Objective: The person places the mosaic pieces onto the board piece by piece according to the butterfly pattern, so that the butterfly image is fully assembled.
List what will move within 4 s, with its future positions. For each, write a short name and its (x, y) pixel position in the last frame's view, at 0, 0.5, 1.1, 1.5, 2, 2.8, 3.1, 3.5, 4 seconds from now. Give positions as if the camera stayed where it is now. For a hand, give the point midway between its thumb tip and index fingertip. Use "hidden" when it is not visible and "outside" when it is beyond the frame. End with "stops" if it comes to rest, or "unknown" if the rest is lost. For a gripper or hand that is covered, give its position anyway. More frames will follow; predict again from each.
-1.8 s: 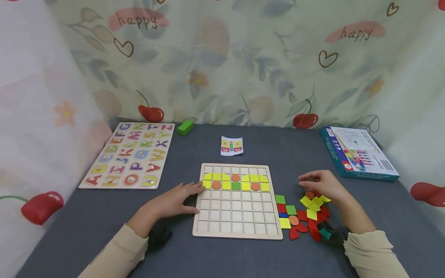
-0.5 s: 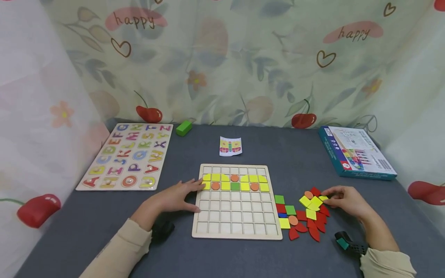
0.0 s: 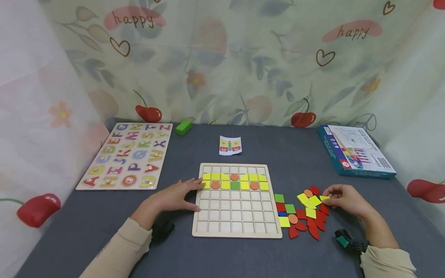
yellow quarter-circle tile: (325, 198) (303, 188) (238, 185) (212, 191) (205, 192) stops
right hand: (317, 197) (299, 183) (239, 181) (214, 186) (207, 189) (206, 191) (207, 191) (224, 189) (266, 188)

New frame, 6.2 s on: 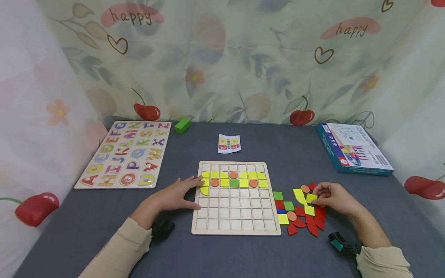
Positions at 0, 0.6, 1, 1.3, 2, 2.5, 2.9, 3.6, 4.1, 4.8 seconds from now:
yellow square tile: (311, 198) (292, 190) (263, 183) (241, 183) (215, 190) stops
right hand: (307, 196) (290, 186) (261, 180) (241, 179) (216, 186) (215, 186) (222, 186) (256, 190) (276, 205) (280, 215)

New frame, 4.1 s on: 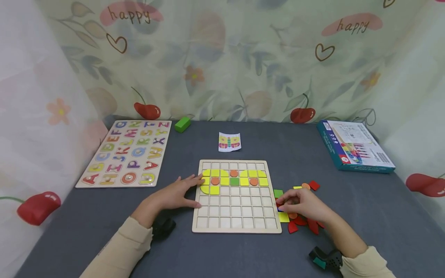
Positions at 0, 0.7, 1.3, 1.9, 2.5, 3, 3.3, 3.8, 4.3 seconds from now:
yellow square tile: (284, 218) (283, 217) (284, 210) (266, 201) (235, 193) (225, 189) stops
right hand: (276, 203) (280, 214) (280, 205) (263, 197) (235, 189) (225, 185) (224, 186) (226, 184) (248, 181)

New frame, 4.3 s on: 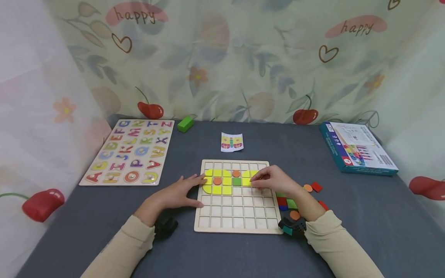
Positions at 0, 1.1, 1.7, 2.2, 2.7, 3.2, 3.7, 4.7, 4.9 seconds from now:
green square tile: hidden (280, 193) (281, 194) (268, 192) (249, 191) (238, 191) stops
right hand: (250, 181) (279, 191) (279, 189) (267, 186) (249, 187) (239, 185) (239, 185) (240, 189) (249, 187)

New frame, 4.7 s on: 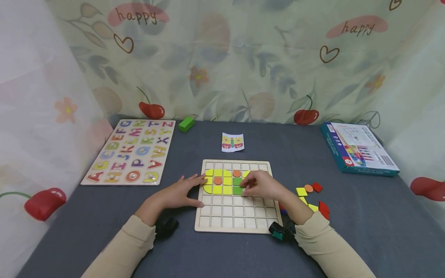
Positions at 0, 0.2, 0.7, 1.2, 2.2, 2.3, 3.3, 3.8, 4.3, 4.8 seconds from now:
yellow square tile: hidden hidden (301, 194) (301, 192) (295, 188) (291, 187) (250, 189) stops
right hand: (241, 189) (249, 187) (279, 184) (298, 187) (292, 183) (287, 182) (249, 185) (247, 187) (266, 184) (294, 191)

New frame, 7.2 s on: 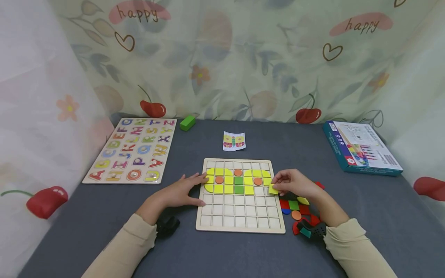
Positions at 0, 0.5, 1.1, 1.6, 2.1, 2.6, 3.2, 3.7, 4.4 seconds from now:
yellow square tile: (274, 189) (260, 190) stops
yellow quarter-circle tile: (303, 201) (303, 201) (303, 201) (303, 201) (303, 200) (304, 200) (292, 194) (273, 189) (268, 190)
right hand: (270, 185) (258, 185) (264, 185) (287, 187) (301, 196) (301, 198) (289, 190) (271, 185) (268, 185)

